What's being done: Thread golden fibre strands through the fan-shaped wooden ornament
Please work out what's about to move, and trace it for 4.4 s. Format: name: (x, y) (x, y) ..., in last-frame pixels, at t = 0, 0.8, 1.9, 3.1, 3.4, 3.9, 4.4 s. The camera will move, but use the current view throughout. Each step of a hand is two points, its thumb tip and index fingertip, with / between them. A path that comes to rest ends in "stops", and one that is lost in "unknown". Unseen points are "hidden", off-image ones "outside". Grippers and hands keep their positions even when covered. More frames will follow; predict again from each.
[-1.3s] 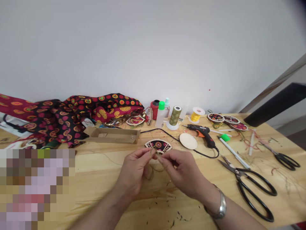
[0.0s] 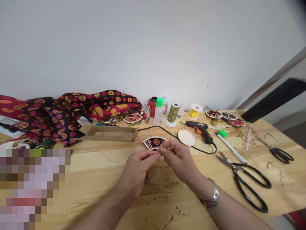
left hand: (161, 154)/(161, 156) (158, 153)/(158, 155) (159, 154)/(159, 155) (158, 167)/(166, 157) (154, 163)/(159, 156) (154, 156)/(159, 144) (159, 155)/(163, 149)
right hand: (161, 149)/(162, 153) (158, 150)/(158, 152) (164, 146)/(165, 152) (163, 144)/(167, 152) (174, 136)/(177, 143) (162, 148)/(166, 153) (159, 150)/(163, 154)

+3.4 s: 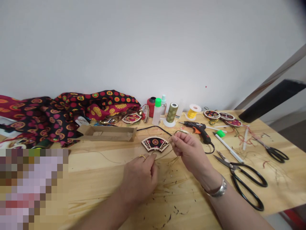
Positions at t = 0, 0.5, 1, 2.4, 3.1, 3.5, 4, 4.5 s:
golden fibre strands: (164, 149) (159, 153) (159, 151) (156, 153) (151, 158) (148, 165) (154, 157) (159, 153)
left hand: (152, 163)/(157, 156) (152, 156)/(158, 143) (158, 155)/(162, 149) (157, 156)/(156, 157) (152, 149)/(150, 153) (152, 149)/(150, 150) (158, 155)/(158, 155) (161, 156)/(163, 157)
right hand: (173, 136)/(176, 143) (161, 147)/(165, 153) (158, 150)/(162, 153) (158, 149)/(156, 151) (157, 163)/(158, 174) (152, 178)/(162, 189) (156, 158)/(156, 153) (160, 149)/(161, 151)

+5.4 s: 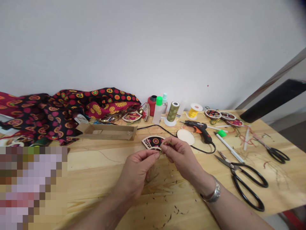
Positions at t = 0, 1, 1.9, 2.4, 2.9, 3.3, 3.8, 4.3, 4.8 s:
left hand: (160, 154)/(161, 155) (158, 153)/(158, 155) (159, 153)/(158, 161) (163, 158)/(161, 162) (161, 161)/(166, 161) (141, 145)/(135, 139) (160, 161)/(166, 152) (160, 154)/(161, 153) (160, 156)/(160, 158)
right hand: (161, 146)/(163, 148) (157, 151)/(159, 153) (162, 147)/(164, 152) (162, 148)/(163, 151) (164, 144)/(166, 148) (165, 144)/(167, 148) (160, 152)/(161, 155) stops

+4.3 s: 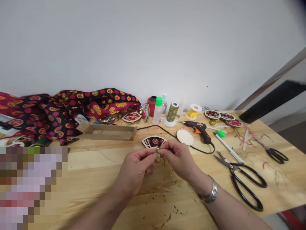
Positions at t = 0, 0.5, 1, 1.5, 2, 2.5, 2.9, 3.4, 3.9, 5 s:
golden fibre strands: (158, 154) (158, 156) (158, 154) (158, 154) (156, 155) (155, 156) (152, 156) (150, 159) (154, 157) (152, 156)
left hand: (159, 154)/(160, 153) (159, 156)/(160, 158) (159, 155)/(158, 160) (159, 154)/(158, 160) (156, 156)/(158, 159) (155, 157)/(156, 160) (151, 150)/(149, 152) (149, 150)/(146, 153) (153, 155)/(152, 156) (151, 152)/(149, 154)
right hand: (159, 151)/(160, 155) (158, 152)/(159, 155) (159, 151)/(161, 157) (156, 151)/(159, 155) (155, 153)/(155, 155) (155, 154)/(154, 154) (155, 158)/(158, 167) (155, 163)/(158, 172) (159, 151)/(159, 142) (152, 159)/(154, 161)

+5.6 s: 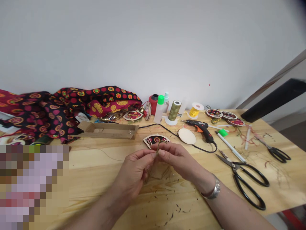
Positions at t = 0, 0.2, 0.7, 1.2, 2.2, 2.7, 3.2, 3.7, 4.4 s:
left hand: (156, 153)/(157, 154) (157, 154)/(158, 156) (160, 156)/(162, 158) (162, 158)/(163, 161) (159, 156)/(162, 157) (159, 156)/(162, 159) (160, 157)/(163, 159) (159, 156)/(162, 162) (158, 156)/(162, 156)
right hand: (159, 152)/(151, 148) (158, 151)/(154, 150) (159, 150)/(163, 155) (160, 151)/(164, 155) (162, 148)/(166, 154) (162, 148)/(165, 155) (161, 150)/(164, 157) (162, 149)/(165, 156) (160, 149)/(160, 155)

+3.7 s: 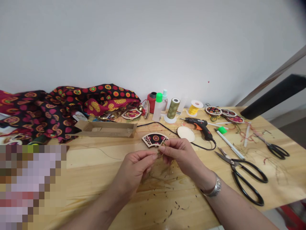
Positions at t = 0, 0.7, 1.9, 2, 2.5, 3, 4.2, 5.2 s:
golden fibre strands: (159, 152) (156, 150) (158, 151) (158, 152) (155, 159) (155, 157) (160, 153) (160, 153)
left hand: (157, 154)/(160, 160) (156, 154)/(161, 154) (156, 154)/(158, 157) (156, 154)/(159, 156) (151, 147)/(154, 145) (150, 151)/(153, 152) (157, 160)/(157, 139) (158, 156)/(160, 155)
right hand: (160, 147)/(163, 155) (158, 147)/(158, 153) (158, 152)/(158, 152) (158, 152)/(159, 151) (161, 148)/(161, 150) (164, 145)/(162, 147) (158, 150)/(164, 154) (158, 152)/(162, 154)

